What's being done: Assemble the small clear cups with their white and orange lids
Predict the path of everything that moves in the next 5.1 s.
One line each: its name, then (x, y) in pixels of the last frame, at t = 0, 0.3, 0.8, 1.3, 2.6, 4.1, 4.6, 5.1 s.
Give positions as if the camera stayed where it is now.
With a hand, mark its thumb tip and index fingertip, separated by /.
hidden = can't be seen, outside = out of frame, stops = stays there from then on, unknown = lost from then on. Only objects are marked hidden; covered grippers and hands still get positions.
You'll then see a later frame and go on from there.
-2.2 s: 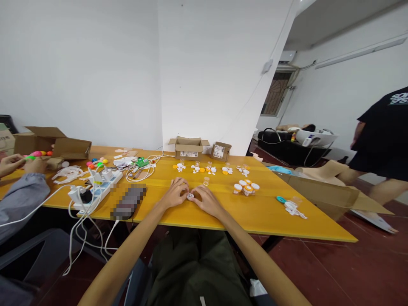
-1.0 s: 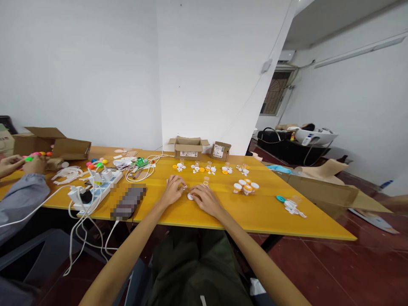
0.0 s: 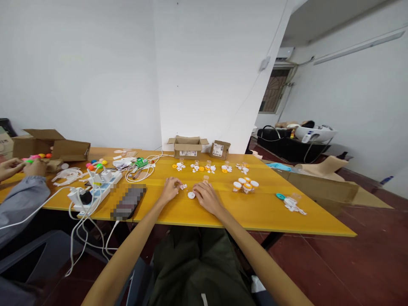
left hand: (178, 186)/(181, 187) (178, 184)/(180, 184) (175, 183)/(179, 182) (179, 186)/(181, 185) (189, 191)/(190, 190) (193, 198)/(194, 197) stops
right hand: (193, 190)/(191, 195) (194, 189)/(191, 193) (177, 193)/(176, 196) (181, 195)/(177, 199) (198, 198)/(195, 201) (195, 194)/(193, 198) stops

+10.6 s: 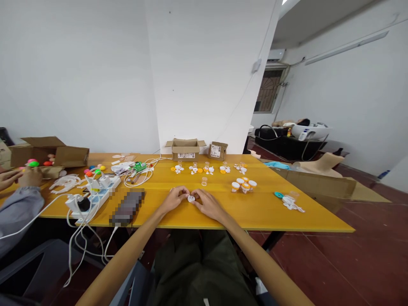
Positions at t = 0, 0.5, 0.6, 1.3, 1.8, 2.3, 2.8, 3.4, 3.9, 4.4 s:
left hand: (188, 195)/(189, 197) (189, 196)/(190, 199) (189, 196)/(190, 199) (189, 196)/(189, 199) (190, 197)/(190, 200) (189, 198)/(190, 200) (188, 197)/(188, 200) (180, 188)/(182, 190) (184, 192)/(188, 195) (191, 200)/(191, 198)

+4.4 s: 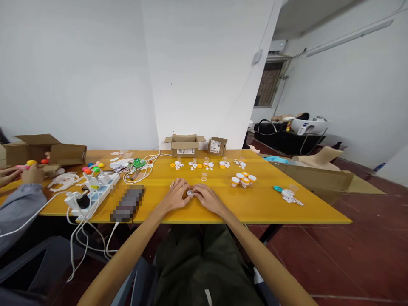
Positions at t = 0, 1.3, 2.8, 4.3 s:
left hand: (191, 195)/(191, 194) (193, 197)/(192, 197) (192, 197)/(192, 196) (183, 188)/(187, 192)

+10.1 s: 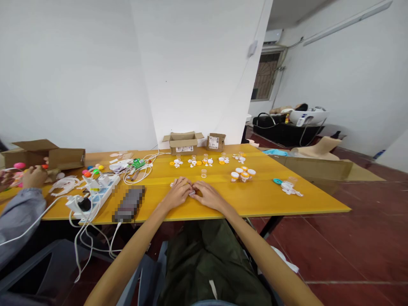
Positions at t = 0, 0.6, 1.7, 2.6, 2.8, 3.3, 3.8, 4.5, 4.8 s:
left hand: (191, 190)/(193, 194) (191, 189)/(192, 193) (173, 177)/(176, 176) (172, 184)/(175, 182) (172, 185)/(176, 182) (173, 184)/(178, 182) (183, 183)/(185, 180) (193, 194)/(195, 184) (195, 195)/(196, 185)
right hand: (189, 195)/(191, 195) (189, 194)/(192, 195) (191, 195)/(189, 194) (200, 183)/(195, 183) (204, 183)/(198, 181) (200, 186)/(198, 186) (199, 179)/(200, 185) (194, 184)/(195, 186) (194, 186)/(194, 184)

